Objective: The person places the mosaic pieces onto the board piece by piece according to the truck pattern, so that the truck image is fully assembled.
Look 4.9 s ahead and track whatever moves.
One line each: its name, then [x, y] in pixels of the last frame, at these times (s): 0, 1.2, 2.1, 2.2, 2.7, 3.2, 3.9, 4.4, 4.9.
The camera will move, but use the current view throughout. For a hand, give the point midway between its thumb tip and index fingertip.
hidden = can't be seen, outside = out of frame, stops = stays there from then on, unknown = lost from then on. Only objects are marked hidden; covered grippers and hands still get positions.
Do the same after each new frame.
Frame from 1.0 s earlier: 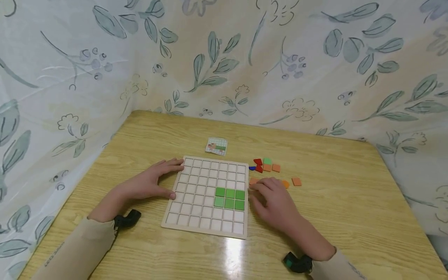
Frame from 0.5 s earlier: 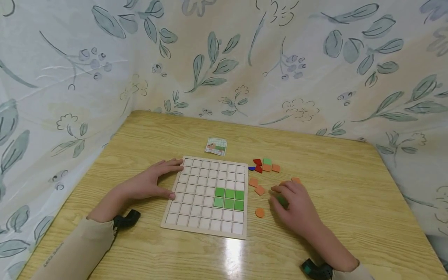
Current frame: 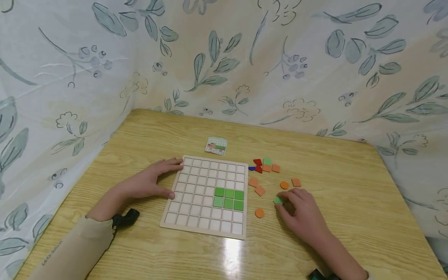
light green square tile: [279, 201] [264, 198] [220, 201] [217, 201] [208, 200] stops
right hand: [280, 202] [264, 201] [221, 202] [218, 202] [207, 202] [208, 202] [212, 198] [238, 177] [267, 161]

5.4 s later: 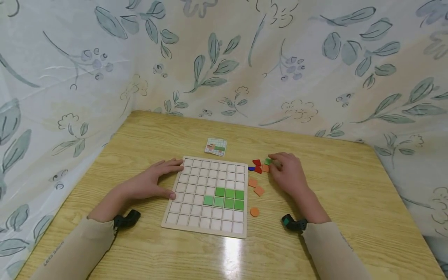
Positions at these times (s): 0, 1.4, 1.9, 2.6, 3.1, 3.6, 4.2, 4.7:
light green square tile: [269, 161] [259, 162] [241, 170] [213, 188] [209, 189] stops
right hand: [272, 161] [262, 163] [243, 172] [216, 189] [211, 190] [211, 191] [220, 186] [236, 183]

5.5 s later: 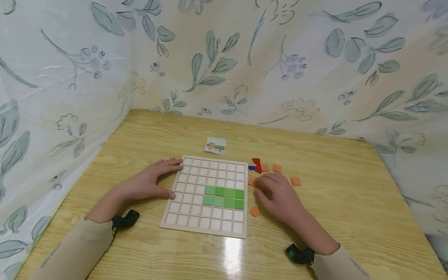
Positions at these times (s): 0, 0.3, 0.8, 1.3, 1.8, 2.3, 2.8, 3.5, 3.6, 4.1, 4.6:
orange square tile: [260, 190] [260, 190] [259, 190] [259, 190] [255, 189] [234, 193] [207, 198] [198, 199] stops
right hand: [257, 188] [261, 191] [262, 192] [260, 192] [257, 191] [235, 195] [207, 199] [199, 201] [199, 201] [199, 201] [212, 194]

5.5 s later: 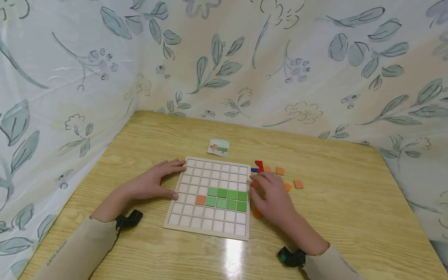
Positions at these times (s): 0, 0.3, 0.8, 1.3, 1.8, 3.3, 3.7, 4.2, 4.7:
orange square tile: [254, 184] [254, 184] [255, 183] [256, 184] [256, 183] [203, 190] stops
right hand: [252, 184] [258, 183] [257, 185] [258, 185] [257, 183] [203, 189] [203, 190] [204, 190] [212, 187]

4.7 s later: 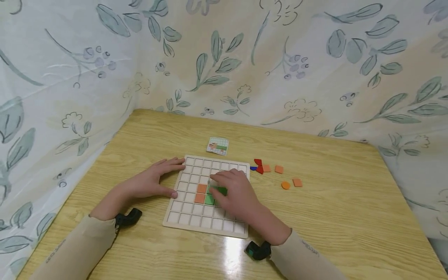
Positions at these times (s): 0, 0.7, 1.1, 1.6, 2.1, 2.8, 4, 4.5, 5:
orange square tile: [267, 169] [267, 169] [267, 169] [266, 168] [266, 168] [242, 176] [202, 178] stops
right hand: [211, 185] [252, 171] [267, 167] [267, 171] [267, 170] [239, 178] [201, 178] stops

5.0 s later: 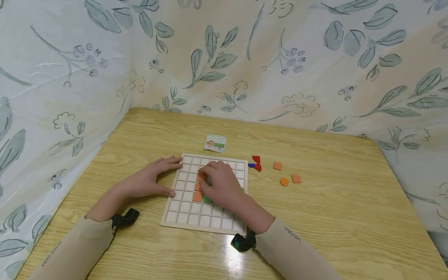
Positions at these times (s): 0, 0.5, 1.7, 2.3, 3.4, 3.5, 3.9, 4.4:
red quarter-circle tile: [258, 167] [258, 167] [259, 165] [259, 164] [235, 170] [227, 173] [199, 184] [187, 177]
right hand: [201, 177] [208, 178] [258, 166] [262, 163] [236, 172] [229, 177] [201, 187] [189, 178]

